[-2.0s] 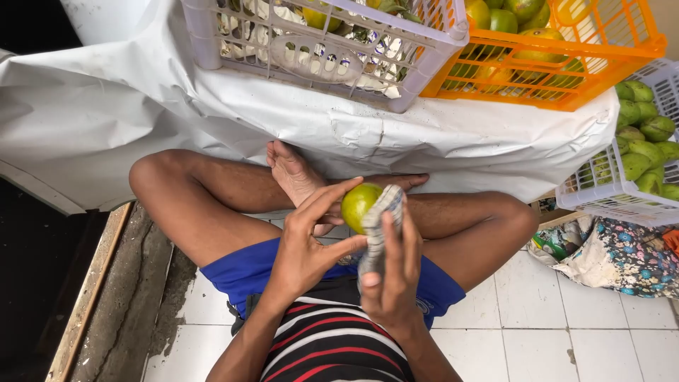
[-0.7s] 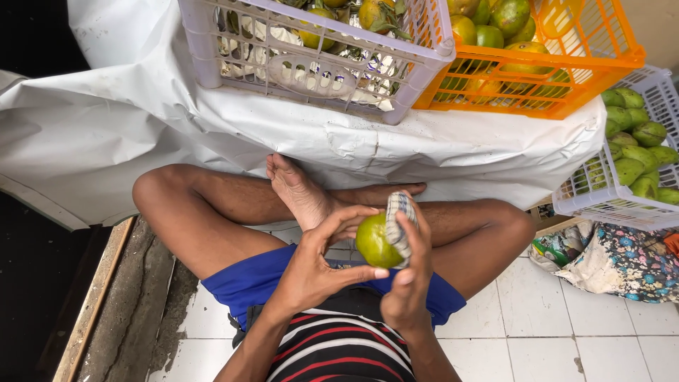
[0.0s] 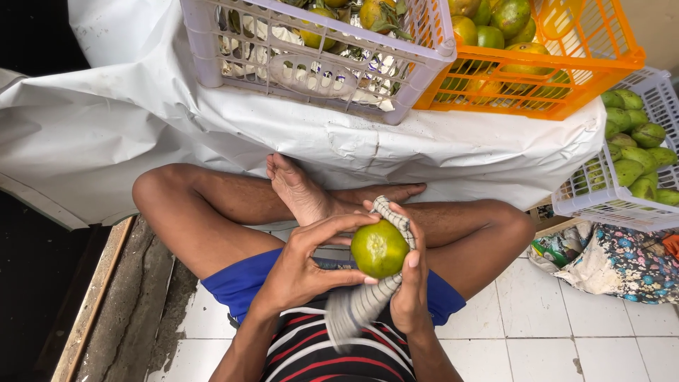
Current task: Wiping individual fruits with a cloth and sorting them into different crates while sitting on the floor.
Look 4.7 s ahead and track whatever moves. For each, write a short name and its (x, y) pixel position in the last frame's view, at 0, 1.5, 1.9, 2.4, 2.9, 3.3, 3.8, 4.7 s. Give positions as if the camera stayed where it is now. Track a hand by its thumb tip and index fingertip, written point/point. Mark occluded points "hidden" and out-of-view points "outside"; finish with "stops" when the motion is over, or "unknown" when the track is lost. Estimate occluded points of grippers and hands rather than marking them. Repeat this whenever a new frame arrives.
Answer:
green-yellow citrus fruit: (379, 248) (362, 225) (380, 242) (385, 258) (381, 257) (371, 223) (361, 208) (385, 242)
checkered cloth: (377, 281) (382, 215) (386, 223) (380, 222) (390, 226) (389, 231) (374, 230) (383, 280)
left hand: (371, 284)/(374, 220) (370, 254)/(363, 205) (378, 267)/(377, 222) (373, 288)/(380, 232) (377, 288)/(375, 228) (379, 267)/(368, 200) (359, 252)/(348, 187) (384, 283)/(380, 214)
right hand: (409, 252)/(394, 206) (379, 277)/(381, 225) (414, 268)/(388, 215) (424, 257)/(387, 214) (411, 266)/(386, 219) (372, 286)/(380, 233) (371, 287)/(369, 234) (422, 262)/(412, 211)

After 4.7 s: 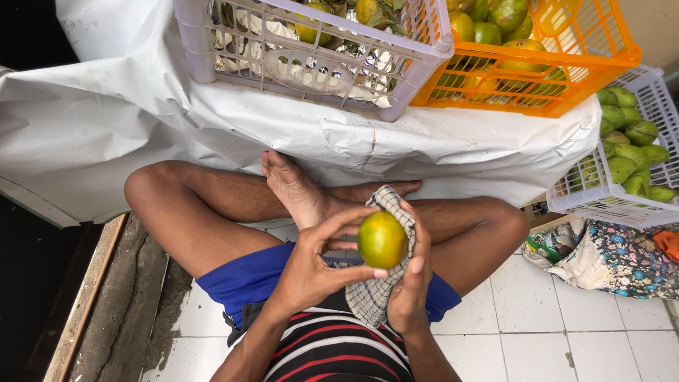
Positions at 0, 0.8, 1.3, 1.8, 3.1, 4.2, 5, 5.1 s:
green-yellow citrus fruit: (382, 240) (358, 205) (358, 219) (362, 223) (345, 202) (356, 220) (372, 252) (370, 236)
checkered cloth: (380, 278) (368, 229) (373, 245) (366, 268) (362, 230) (377, 213) (369, 217) (381, 266)
left hand: (380, 281)/(376, 211) (356, 250)/(350, 189) (362, 259)/(354, 194) (367, 261)/(356, 196) (346, 248)/(330, 179) (364, 260)/(352, 192) (366, 283)/(369, 225) (367, 278)/(364, 206)
right hand: (419, 260)/(409, 208) (348, 280)/(348, 230) (377, 277)/(374, 226) (383, 267)/(381, 216) (360, 279)/(366, 235) (360, 273)/(388, 226) (406, 254)/(372, 218) (408, 256)/(393, 208)

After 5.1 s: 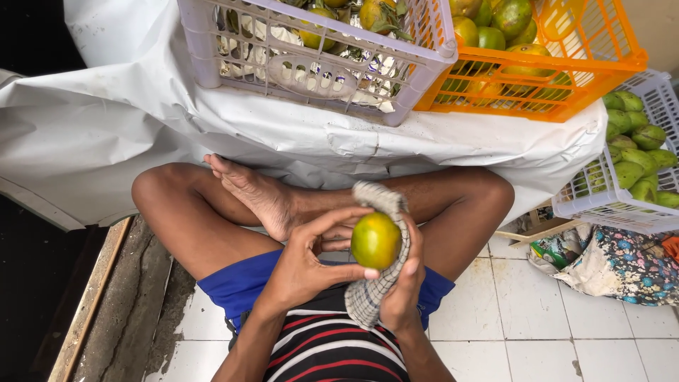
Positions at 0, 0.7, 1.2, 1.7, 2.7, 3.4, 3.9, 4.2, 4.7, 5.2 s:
green-yellow citrus fruit: (376, 241) (367, 219) (373, 202) (367, 217) (383, 229) (392, 248) (388, 245) (376, 216) (377, 222) (386, 246)
checkered cloth: (386, 271) (387, 228) (369, 229) (386, 230) (404, 241) (349, 298) (351, 283) (370, 266) (403, 228) (407, 218)
left hand: (372, 282)/(370, 210) (379, 267)/(372, 201) (368, 255)/(361, 197) (372, 260)/(362, 194) (387, 271)/(368, 200) (385, 289)/(391, 221) (381, 286)/(385, 219) (383, 257)/(366, 192) (383, 257)/(367, 197) (385, 281)/(387, 218)
right hand: (414, 261)/(400, 213) (384, 289)/(378, 241) (358, 284)/(356, 248) (387, 289)/(379, 237) (406, 276)/(406, 228) (419, 229)/(386, 223) (418, 231)/(392, 226) (421, 257)/(379, 218) (409, 269)/(401, 218) (414, 269)/(405, 225)

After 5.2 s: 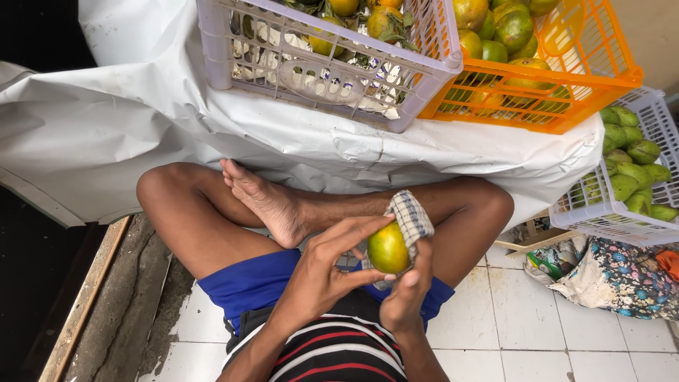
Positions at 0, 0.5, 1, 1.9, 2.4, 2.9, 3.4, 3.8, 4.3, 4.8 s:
green-yellow citrus fruit: (389, 247) (389, 259) (374, 253) (352, 237) (354, 241) (361, 247) (369, 254) (374, 232) (379, 256) (392, 265)
checkered cloth: (410, 221) (395, 222) (388, 225) (369, 241) (372, 243) (377, 243) (390, 244) (382, 263) (393, 258) (414, 256)
left hand: (387, 282)/(390, 219) (387, 290)/(384, 229) (385, 279)/(373, 226) (365, 270)/(365, 212) (363, 270)/(361, 217) (381, 287)/(373, 235) (377, 288)/(380, 229) (373, 270)/(373, 206) (378, 288)/(384, 227) (383, 301)/(395, 235)
right hand: (415, 271)/(407, 227) (430, 272)/(391, 234) (401, 270)/(383, 233) (361, 283)/(360, 251) (362, 277)/(372, 266) (385, 273)/(372, 241) (390, 266)/(388, 246) (387, 275)/(383, 246) (420, 264)/(404, 227) (426, 246)/(437, 219)

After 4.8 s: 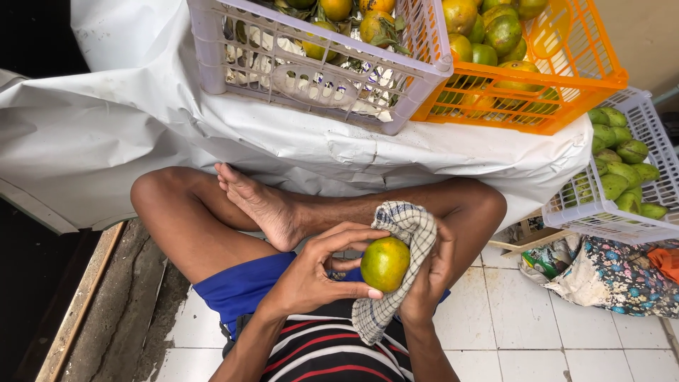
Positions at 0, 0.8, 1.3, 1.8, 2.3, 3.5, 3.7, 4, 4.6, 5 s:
green-yellow citrus fruit: (385, 264) (375, 265) (381, 269) (370, 243) (369, 254) (366, 254) (378, 260) (354, 234) (358, 233) (360, 229)
checkered cloth: (406, 255) (401, 255) (418, 227) (388, 245) (391, 241) (384, 232) (379, 222) (378, 237) (374, 244) (378, 255)
left hand: (377, 300)/(387, 234) (365, 300)/(375, 232) (370, 307)/(382, 237) (374, 288)/(372, 219) (374, 292)/(370, 225) (366, 287)/(360, 224) (375, 293)/(374, 230) (365, 270)/(345, 208) (363, 277)/(356, 207) (372, 268)/(352, 200)
right hand: (418, 245)/(428, 219) (410, 261)/(428, 236) (421, 233)/(440, 217) (391, 289)/(402, 265) (387, 302)/(395, 253) (387, 275)/(386, 237) (411, 260)/(393, 218) (375, 288)/(382, 243) (372, 288)/(374, 243) (398, 271)/(396, 222)

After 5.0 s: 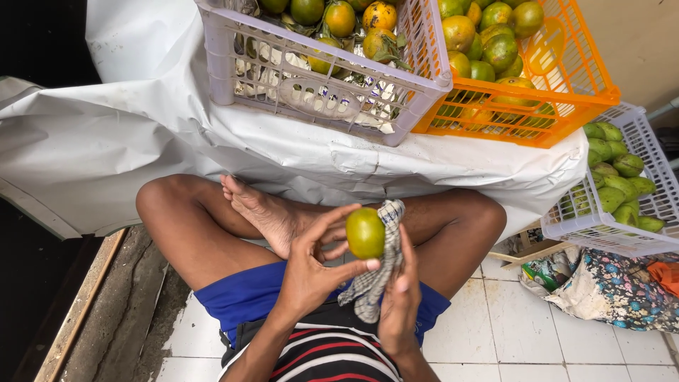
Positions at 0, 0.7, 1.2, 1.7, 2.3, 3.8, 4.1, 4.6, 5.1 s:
green-yellow citrus fruit: (365, 233) (372, 245) (378, 251) (380, 250) (378, 255) (523, 52) (521, 51) (513, 43) (511, 43)
checkered cloth: (382, 260) (371, 285) (366, 297) (371, 297) (384, 294) (593, 102) (595, 114) (596, 107) (593, 107)
left hand: (376, 272)/(357, 205) (374, 285)/(372, 219) (378, 293)/(377, 224) (381, 289)/(380, 221) (375, 293)/(380, 228) (374, 275)/(370, 219) (377, 278)/(375, 222) (383, 281)/(380, 224) (382, 282)/(380, 226)
right hand: (401, 275)/(400, 228) (406, 266)/(388, 232) (411, 246)/(379, 235) (410, 248)/(379, 238) (378, 289)/(369, 222) (500, 66)/(544, 42) (507, 47)/(542, 43) (513, 45)/(538, 41) (500, 54)/(536, 41)

